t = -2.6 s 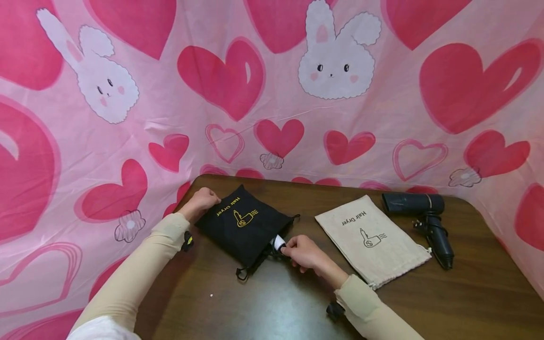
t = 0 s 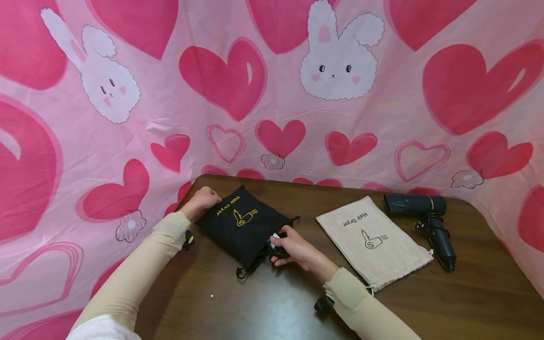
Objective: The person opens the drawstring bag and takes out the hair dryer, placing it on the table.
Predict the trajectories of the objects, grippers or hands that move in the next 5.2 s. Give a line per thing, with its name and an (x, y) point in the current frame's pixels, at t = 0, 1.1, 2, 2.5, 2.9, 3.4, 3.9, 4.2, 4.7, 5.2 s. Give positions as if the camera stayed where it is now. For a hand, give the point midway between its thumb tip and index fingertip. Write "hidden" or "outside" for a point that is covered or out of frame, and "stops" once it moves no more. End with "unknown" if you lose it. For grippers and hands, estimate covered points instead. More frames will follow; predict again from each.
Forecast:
right hand: (271, 238) (273, 242) (276, 241) (278, 243) (279, 244) (281, 244) (282, 245) (284, 246) (286, 248) (289, 248)

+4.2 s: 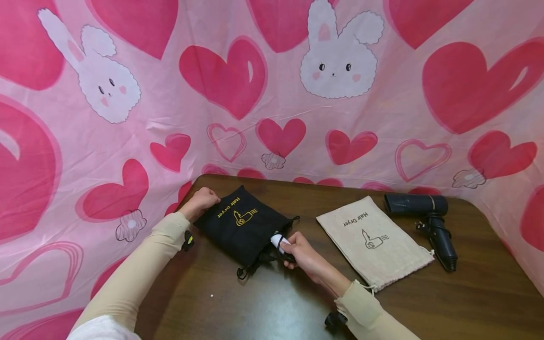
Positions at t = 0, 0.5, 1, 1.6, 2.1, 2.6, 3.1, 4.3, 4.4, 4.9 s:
right hand: (284, 246) (286, 247) (288, 247) (291, 248) (293, 248) (294, 248) (296, 248) (300, 248) stops

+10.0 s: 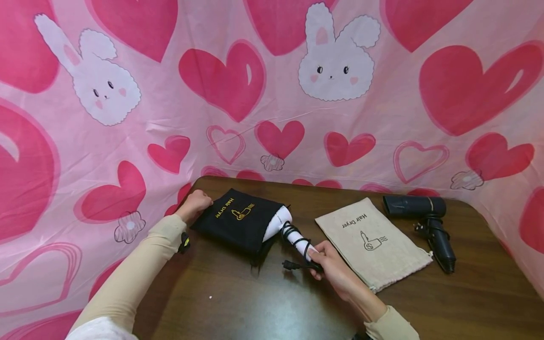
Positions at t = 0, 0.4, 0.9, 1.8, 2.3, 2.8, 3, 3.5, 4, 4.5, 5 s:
white hair dryer with black cord: (288, 230) (288, 230) (289, 228) (290, 225) (290, 224) (291, 225) (291, 224) (293, 225) (295, 225) stops
right hand: (312, 254) (312, 254) (314, 254) (318, 252) (319, 251) (320, 251) (321, 251) (323, 253) (326, 253) stops

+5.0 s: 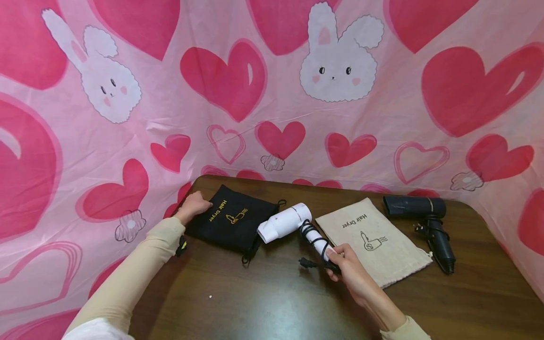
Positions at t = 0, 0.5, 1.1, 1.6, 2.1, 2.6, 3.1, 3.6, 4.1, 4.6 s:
white hair dryer with black cord: (300, 225) (304, 225) (307, 222) (307, 218) (306, 214) (305, 213) (302, 210) (301, 209) stops
left hand: (205, 204) (226, 209) (231, 216) (229, 218) (230, 218) (229, 220) (229, 221) stops
right hand: (330, 254) (334, 254) (338, 251) (336, 247) (332, 244) (330, 241) (326, 238) (321, 235) (317, 235) (315, 233)

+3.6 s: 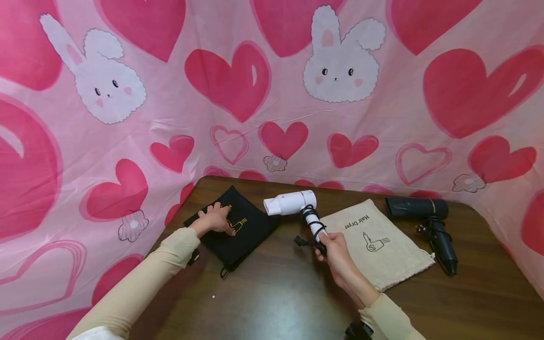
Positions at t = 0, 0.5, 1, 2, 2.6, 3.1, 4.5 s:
right hand: (324, 236) (320, 236) (317, 234) (315, 234) (311, 237) (307, 240) (310, 247)

